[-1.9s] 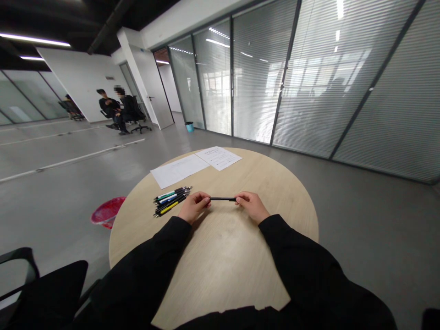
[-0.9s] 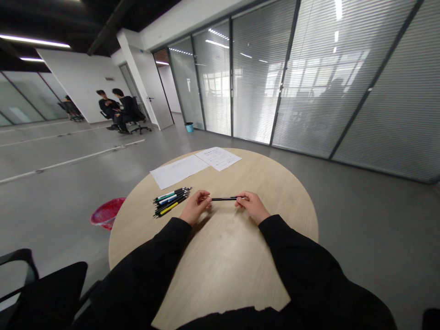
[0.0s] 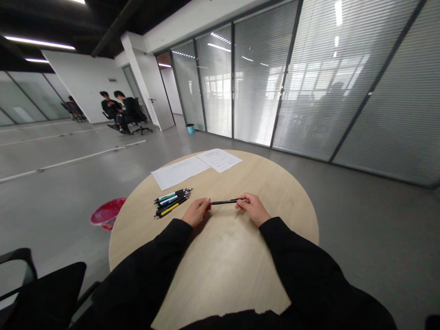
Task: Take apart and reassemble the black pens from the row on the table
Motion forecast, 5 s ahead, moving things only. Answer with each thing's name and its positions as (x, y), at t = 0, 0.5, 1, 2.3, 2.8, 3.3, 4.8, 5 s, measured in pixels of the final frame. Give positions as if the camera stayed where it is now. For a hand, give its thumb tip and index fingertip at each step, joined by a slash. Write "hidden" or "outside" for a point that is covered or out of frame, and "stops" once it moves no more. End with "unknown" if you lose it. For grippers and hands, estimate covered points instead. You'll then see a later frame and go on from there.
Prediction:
left hand: (211, 199)/(209, 211) (216, 207)/(212, 206) (215, 206)/(211, 209) (213, 202)/(208, 210) (209, 194)/(207, 199) (217, 195)/(218, 194) stops
right hand: (237, 201)/(237, 201) (237, 201)/(237, 201) (237, 201)/(237, 201) (236, 202)/(236, 205) (229, 212)/(228, 212) (224, 215)/(219, 205) (223, 219)/(216, 219) (221, 219)/(217, 220)

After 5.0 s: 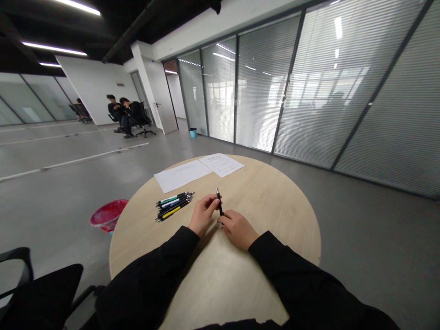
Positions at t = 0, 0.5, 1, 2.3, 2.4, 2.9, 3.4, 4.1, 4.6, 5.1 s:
left hand: (221, 201)/(221, 200) (220, 200)/(220, 199) (220, 201)/(221, 200) (214, 199)/(211, 201) (214, 200)/(210, 201) (214, 204)/(209, 204) stops
right hand: (223, 224)/(219, 225) (223, 226)/(219, 225) (223, 226)/(220, 227) (231, 221)/(221, 218) (232, 217)/(225, 216) (241, 205)/(238, 202) (241, 202)/(240, 203) stops

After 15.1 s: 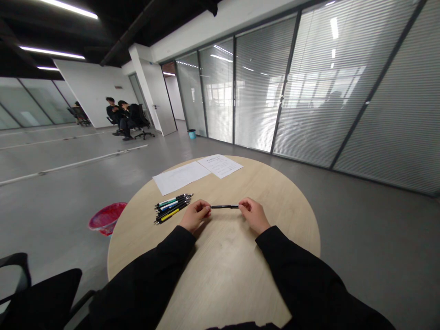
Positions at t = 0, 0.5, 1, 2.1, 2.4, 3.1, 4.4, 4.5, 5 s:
black pen: (225, 207) (226, 209) (241, 197) (256, 194) stops
left hand: (213, 207)/(209, 209) (213, 207)/(209, 209) (217, 214)/(214, 213) (219, 217)/(217, 219) (219, 217)/(217, 219) (217, 218)/(218, 219) (183, 201)/(182, 201) stops
right hand: (240, 206)/(239, 206) (237, 214)/(236, 214) (250, 202)/(250, 203) (264, 197)/(265, 199) (263, 198)/(265, 199) (255, 198)/(257, 191) (231, 221)/(229, 213) stops

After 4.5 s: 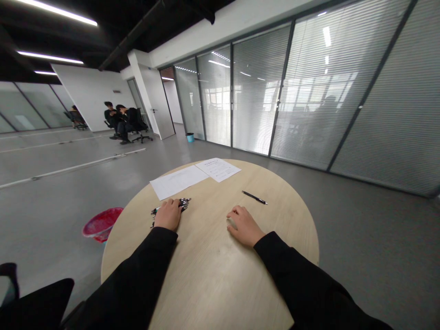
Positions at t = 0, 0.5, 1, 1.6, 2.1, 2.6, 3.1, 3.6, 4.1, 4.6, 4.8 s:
black pen: hidden hidden (184, 200) (208, 210) (218, 214) (220, 212) (221, 211) stops
left hand: (181, 207)/(180, 206) (181, 207)/(181, 206) (187, 202)/(187, 201) (214, 212)/(213, 211) (212, 210)/(209, 210) (211, 213)/(210, 214) (211, 214)/(210, 215) (210, 213)/(208, 214) stops
right hand: (230, 226)/(227, 218) (229, 227)/(227, 219) (229, 227)/(227, 220) (221, 225)/(220, 216) (225, 220)/(221, 218) (231, 213)/(228, 212) (234, 211)/(233, 210) (236, 210)/(234, 208) stops

